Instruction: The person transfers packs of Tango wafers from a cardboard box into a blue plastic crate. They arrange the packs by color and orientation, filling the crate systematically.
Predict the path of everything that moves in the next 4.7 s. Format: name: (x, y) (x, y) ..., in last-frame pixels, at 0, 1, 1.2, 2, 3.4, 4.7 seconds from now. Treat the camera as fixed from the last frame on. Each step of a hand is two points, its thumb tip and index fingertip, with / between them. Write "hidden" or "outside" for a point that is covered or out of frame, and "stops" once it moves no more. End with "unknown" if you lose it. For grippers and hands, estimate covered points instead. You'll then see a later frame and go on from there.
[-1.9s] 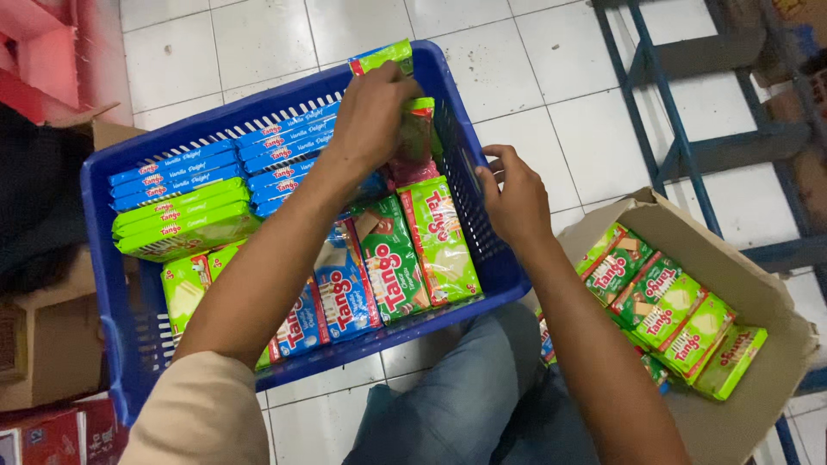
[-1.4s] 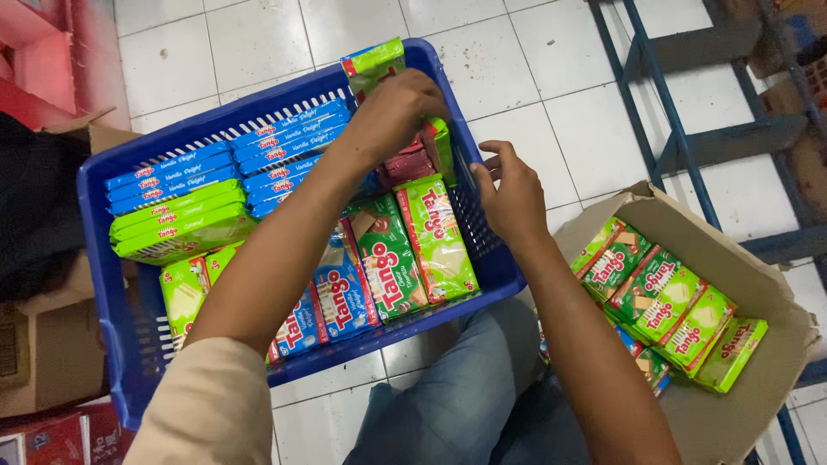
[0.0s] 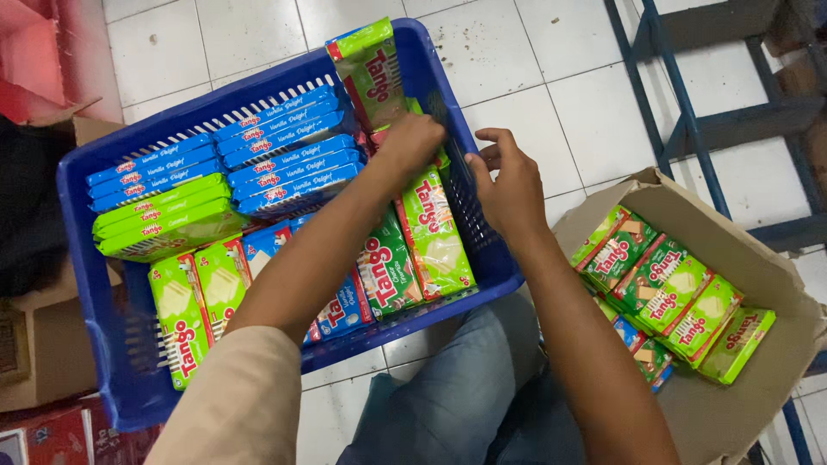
light green Tango wafer pack: (370, 75) (370, 75) (370, 75) (370, 75) (462, 178) (456, 196)
left hand: (431, 141)/(431, 146) (428, 152)/(420, 140) (434, 168)/(430, 168) (437, 167)/(425, 160) (441, 167)/(478, 175) (473, 242)/(446, 177)
right hand: (472, 156)/(480, 136) (472, 158)/(478, 142) (471, 157)/(478, 141) (472, 157)/(480, 143) (504, 153)/(496, 132) (499, 160)/(497, 136)

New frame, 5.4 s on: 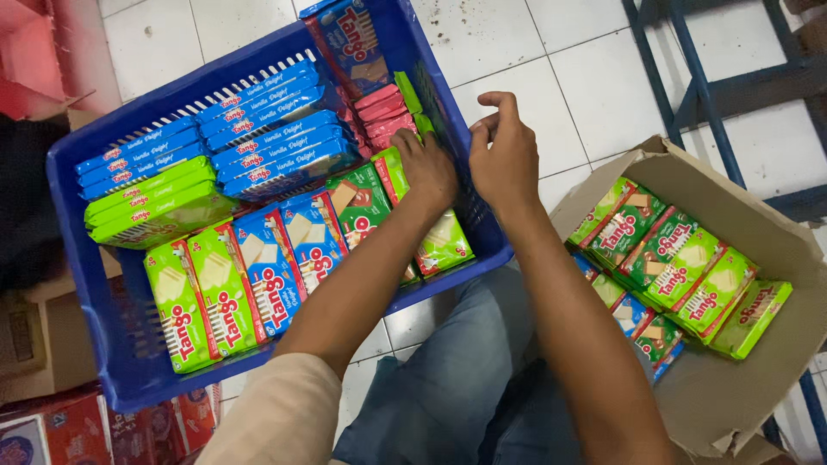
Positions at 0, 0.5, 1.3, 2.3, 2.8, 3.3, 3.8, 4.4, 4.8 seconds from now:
blue Tango wafer pack: (350, 46) (350, 46) (350, 46) (392, 81) (449, 194) (467, 218) hidden hidden hidden
left hand: (445, 156)/(431, 147) (444, 160)/(432, 150) (438, 159)/(430, 145) (368, 69)/(396, 56) (440, 188)/(463, 193) (459, 215)/(455, 216) (475, 241)/(456, 230) (489, 237)/(453, 226) (562, 293)/(557, 286)
right hand: (485, 127)/(483, 102) (485, 129)/(481, 104) (485, 131)/(477, 115) (481, 126)/(473, 112) (514, 149)/(512, 124) (511, 200)/(507, 172) (551, 219)/(546, 197) (581, 229)/(582, 210) (675, 288)/(669, 272)

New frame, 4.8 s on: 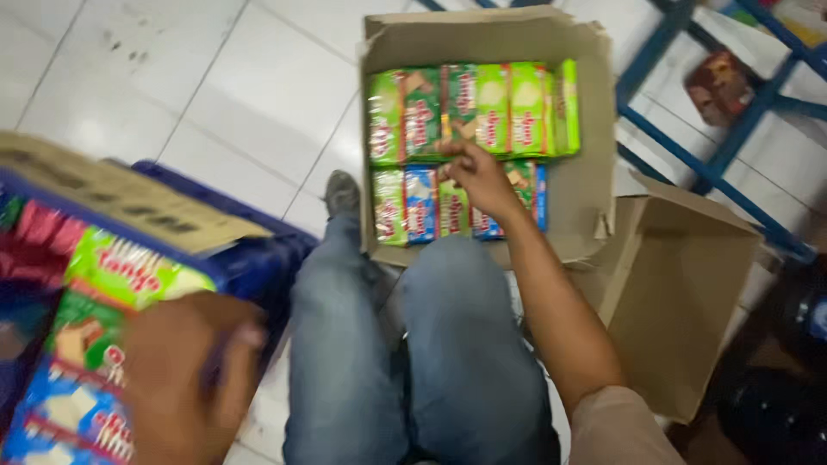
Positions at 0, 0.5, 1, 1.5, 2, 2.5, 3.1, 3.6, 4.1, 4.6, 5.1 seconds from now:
light green Tango wafer pack: (569, 107) (562, 109) (568, 124) (496, 130) outside (118, 277) (153, 273) (150, 260) (147, 272) stops
left hand: (251, 323)/(253, 312) (451, 183)/(457, 165) (441, 182)/(437, 162) (412, 269)/(415, 230) outside (115, 265)/(113, 244) (131, 271)/(129, 251) (78, 227)/(82, 209) (80, 220)/(95, 223) (99, 217)/(129, 214) (119, 213)/(144, 206)
right hand: (450, 161)/(440, 148) (550, 153)/(574, 126) (557, 157)/(567, 151) (492, 210)/(499, 195) (98, 351)/(75, 316) (131, 342)/(86, 306) (177, 318)/(167, 281) (189, 313)/(175, 274) (189, 310)/(178, 272) (187, 309)/(180, 269) (194, 294)/(185, 260)

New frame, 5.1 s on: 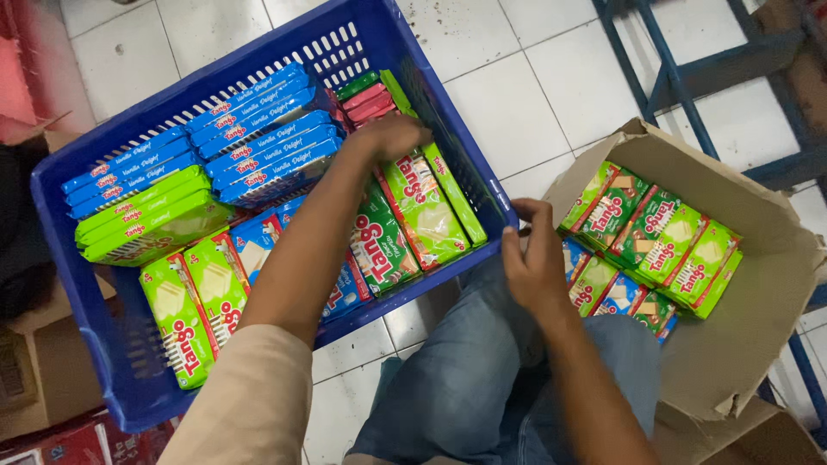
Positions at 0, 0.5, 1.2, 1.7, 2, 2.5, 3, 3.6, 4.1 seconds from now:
stack of light green Tango wafer packs: (703, 265) (703, 265) (703, 265) (703, 265) (703, 265) (703, 265) (706, 270) (727, 271) (791, 277)
left hand: (421, 141)/(428, 146) (440, 143)/(424, 128) (677, 304)/(691, 295) (661, 289)/(667, 278) (664, 288)/(672, 277) (665, 286)/(673, 273) (664, 281)/(668, 267) (651, 282)/(664, 266) (713, 287)/(701, 262)
right hand: (510, 230)/(517, 205) (509, 228)/(511, 201) (648, 283)/(654, 260) (664, 341)/(669, 334) (696, 325)/(714, 321) (707, 300)/(712, 303) (710, 299)/(705, 307) (743, 282)/(723, 287) (812, 315)/(786, 312)

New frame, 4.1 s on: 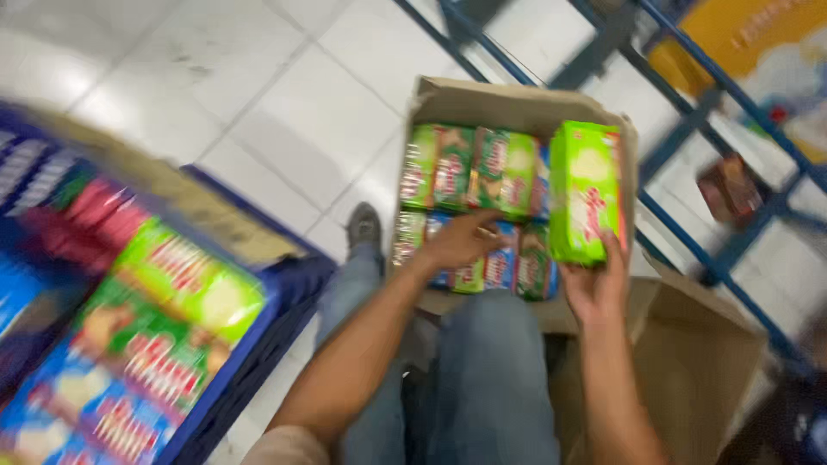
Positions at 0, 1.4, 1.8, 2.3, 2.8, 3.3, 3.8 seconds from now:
stack of light green Tango wafer packs: (588, 191) outside outside outside outside outside outside
left hand: (510, 242)/(503, 216) outside outside outside outside outside outside
right hand: (608, 225)/(597, 225) outside outside outside (168, 262)/(117, 228) (161, 279)/(124, 241) (162, 257)/(144, 225)

